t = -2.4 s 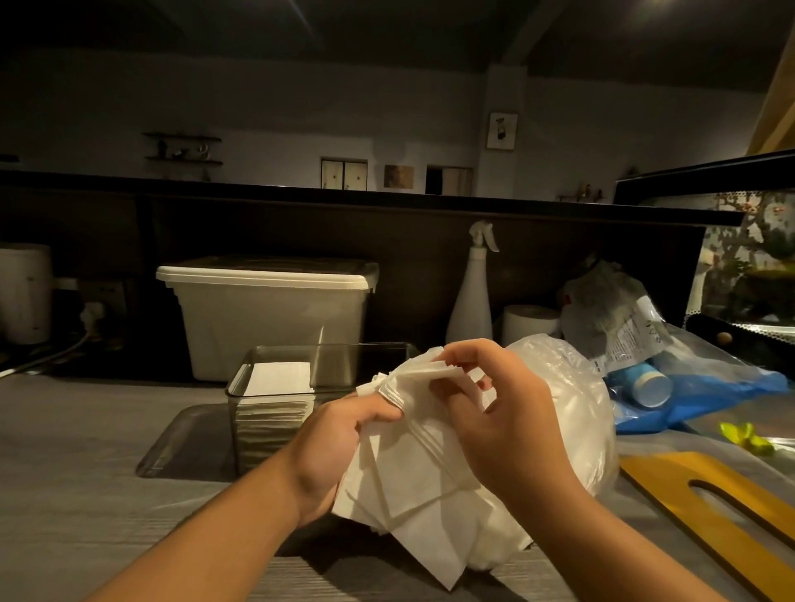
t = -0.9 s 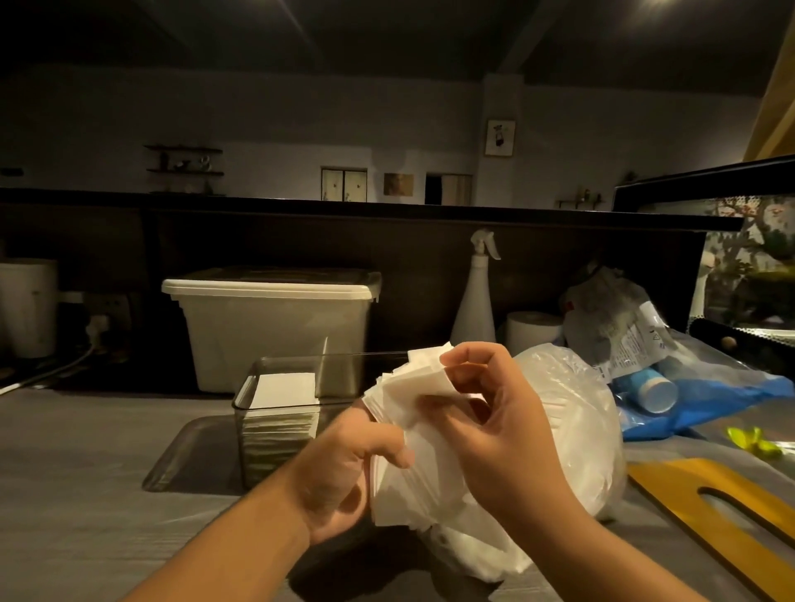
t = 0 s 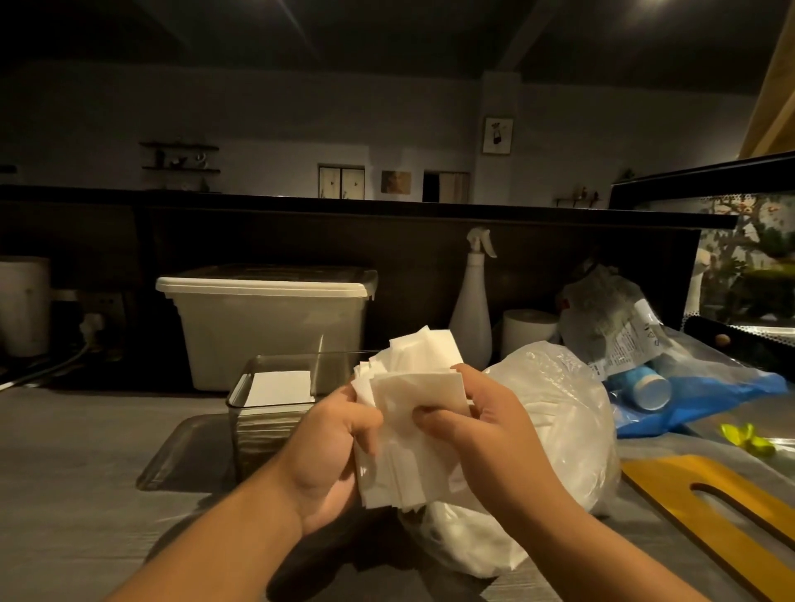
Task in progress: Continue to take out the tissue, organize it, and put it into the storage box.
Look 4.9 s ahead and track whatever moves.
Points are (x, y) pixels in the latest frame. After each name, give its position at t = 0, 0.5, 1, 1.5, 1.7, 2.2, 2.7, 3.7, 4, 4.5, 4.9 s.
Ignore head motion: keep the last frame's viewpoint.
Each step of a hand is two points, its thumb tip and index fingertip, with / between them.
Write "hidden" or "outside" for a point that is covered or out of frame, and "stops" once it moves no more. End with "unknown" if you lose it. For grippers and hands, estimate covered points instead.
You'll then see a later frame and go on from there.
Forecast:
stack of white folded tissues: (410, 425) (408, 420) (400, 429) (391, 449) (389, 440) (395, 427) (393, 402) (421, 425) (413, 428) (413, 435) (409, 441)
left hand: (388, 442)/(417, 396) (387, 381)/(394, 369) (384, 396)/(391, 359) (395, 399)/(408, 368) (378, 380)/(396, 368) (368, 368)/(381, 359) (350, 353)/(362, 351) (444, 406)/(434, 369) (420, 421)/(423, 370) (422, 430)/(427, 375) (416, 405)/(438, 393)
right hand: (413, 409)/(411, 383) (431, 424)/(415, 404) (435, 389)/(434, 380) (418, 419)/(415, 396) (422, 412)/(425, 392) (423, 409)/(453, 346) (411, 380)/(442, 308) (429, 386)/(450, 354) (419, 408)/(433, 363) (421, 408)/(431, 369) (422, 410)/(435, 397)

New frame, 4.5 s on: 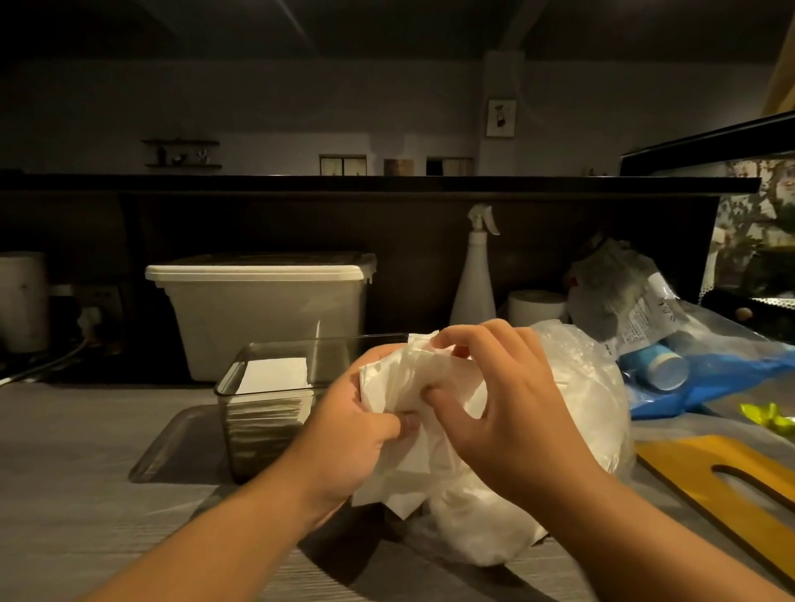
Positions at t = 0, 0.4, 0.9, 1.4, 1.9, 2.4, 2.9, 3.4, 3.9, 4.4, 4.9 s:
stack of white folded tissues: (410, 420) (406, 425) (402, 423) (398, 424) (406, 424) (396, 430) (403, 393) (413, 403) (418, 415) (405, 415) (404, 421)
left hand: (421, 414)/(424, 355) (412, 387)/(436, 373) (392, 356)/(404, 354) (385, 361)/(405, 357) (429, 416)/(418, 360) (412, 399)/(409, 362) (365, 350)/(376, 334) (373, 347)/(414, 335) (432, 406)/(427, 354) (402, 401)/(406, 350) (415, 404)/(414, 361)
right hand: (418, 390)/(429, 349) (419, 392)/(433, 378) (423, 402)/(434, 392) (422, 396)/(427, 379) (424, 384)/(439, 359) (427, 386)/(444, 371) (449, 380)/(453, 369) (444, 358)/(452, 356) (444, 356)/(453, 358) (434, 369)/(452, 348) (432, 368)/(437, 358)

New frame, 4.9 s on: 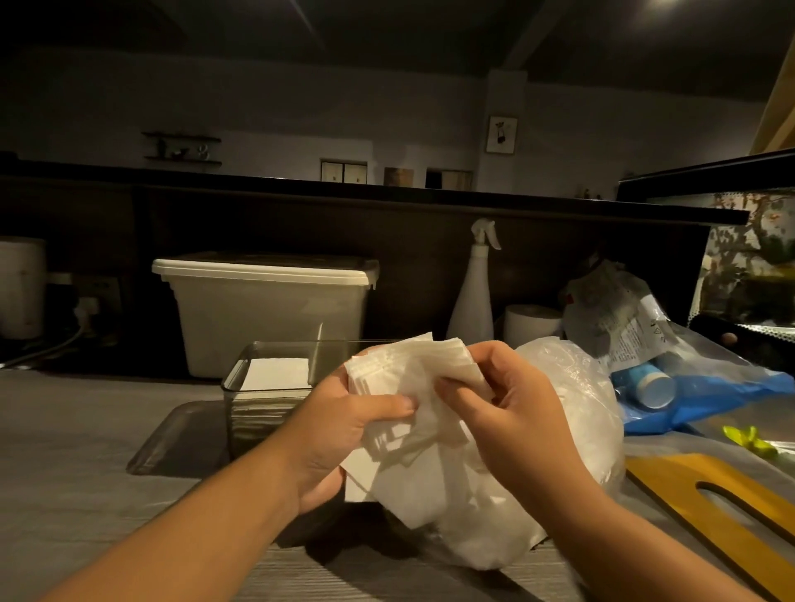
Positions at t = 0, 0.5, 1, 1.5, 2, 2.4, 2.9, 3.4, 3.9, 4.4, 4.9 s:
stack of white folded tissues: (407, 425) (426, 394) (402, 386) (399, 398) (399, 414) (401, 418) (414, 411) (415, 421) (428, 393) (406, 421) (411, 441)
left hand: (419, 409)/(419, 367) (399, 415)/(399, 356) (379, 368)/(377, 322) (381, 365)/(372, 310) (389, 356)/(398, 345) (389, 355)/(401, 344) (388, 362)/(410, 355) (419, 419)/(428, 364) (379, 365)/(409, 315) (367, 336)/(415, 319) (369, 332)/(413, 318)
right hand: (437, 374)/(442, 365) (489, 354)/(490, 339) (453, 377)/(452, 345) (429, 394)/(421, 366) (403, 422)/(398, 397) (395, 434)/(392, 413) (437, 380)/(440, 360) (430, 386)/(452, 334) (468, 364)/(471, 345) (416, 398)/(414, 367) (408, 412)/(413, 382)

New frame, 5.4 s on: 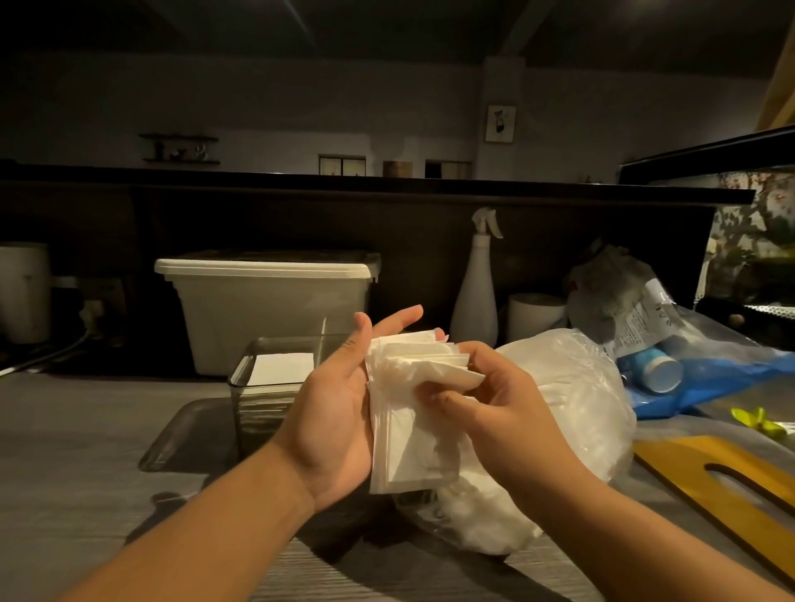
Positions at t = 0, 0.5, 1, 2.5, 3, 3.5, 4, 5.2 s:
stack of white folded tissues: (416, 412) (414, 414) (432, 373) (424, 391) (436, 391) (429, 400) (422, 404) (314, 429)
left hand: (366, 317)/(427, 310) (369, 319)/(421, 310) (371, 344)/(384, 299) (383, 352)/(382, 289) (373, 336)/(387, 315) (376, 345)/(412, 347) (434, 408)/(417, 352) (255, 504)/(259, 369)
right hand: (421, 380)/(421, 355) (419, 392)/(422, 359) (474, 356)/(473, 336) (452, 378)/(438, 350) (471, 370)/(458, 341) (441, 378)/(439, 354) (433, 379)/(437, 350) (337, 443)/(340, 395)

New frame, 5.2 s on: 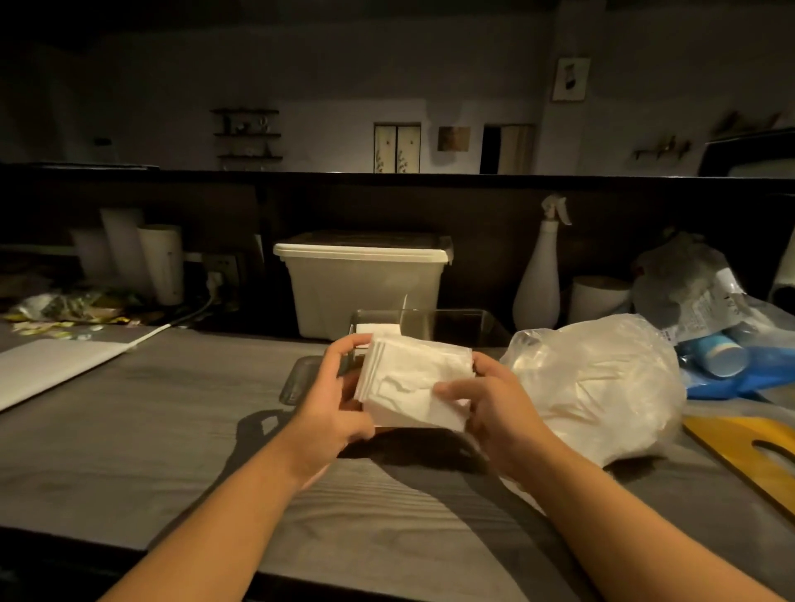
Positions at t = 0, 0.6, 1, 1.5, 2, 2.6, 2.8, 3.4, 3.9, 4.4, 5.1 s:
stack of white folded tissues: (416, 382) (424, 404) (410, 402) (415, 410) (416, 407) (412, 408) (412, 418) stops
left hand: (379, 430)/(379, 336) (405, 422)/(408, 379) (400, 401)/(398, 377) (405, 389)/(402, 375) (413, 413)/(403, 375) (389, 417)/(392, 357) (398, 430)/(402, 365) (397, 437)/(399, 363) (400, 436)/(399, 359) stops
right hand: (432, 394)/(432, 359) (448, 384)/(434, 371) (422, 402)/(422, 372) (426, 403)/(428, 370) (428, 409)/(431, 374) (427, 414)/(423, 373) (421, 437)/(420, 374) (429, 437)/(427, 372) (428, 436)/(426, 364) (427, 440)/(417, 375) (428, 434)/(428, 376)

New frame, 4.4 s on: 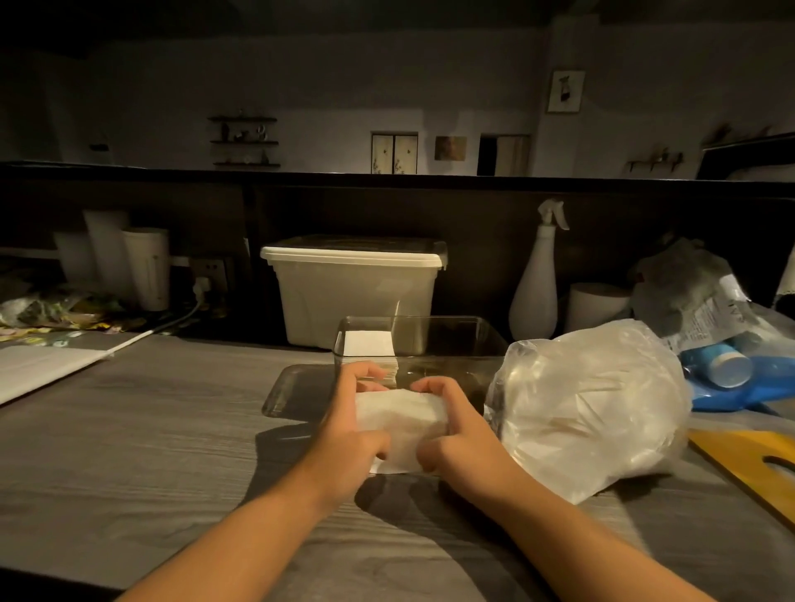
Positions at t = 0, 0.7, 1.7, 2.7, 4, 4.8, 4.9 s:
stack of white folded tissues: (401, 429) (407, 432) (405, 424) (401, 428) (407, 404) (420, 294) (426, 301)
left hand: (392, 447)/(392, 373) (389, 447)/(392, 371) (369, 418)/(359, 359) (389, 420)/(379, 400) (376, 409)/(377, 392) (397, 301)/(392, 310) (404, 309)/(397, 322)
right hand: (417, 456)/(407, 385) (418, 450)/(418, 387) (435, 408)/(443, 378) (433, 430)/(424, 407) (449, 422)/(433, 402) (447, 274)/(446, 269) (447, 279)/(447, 275)

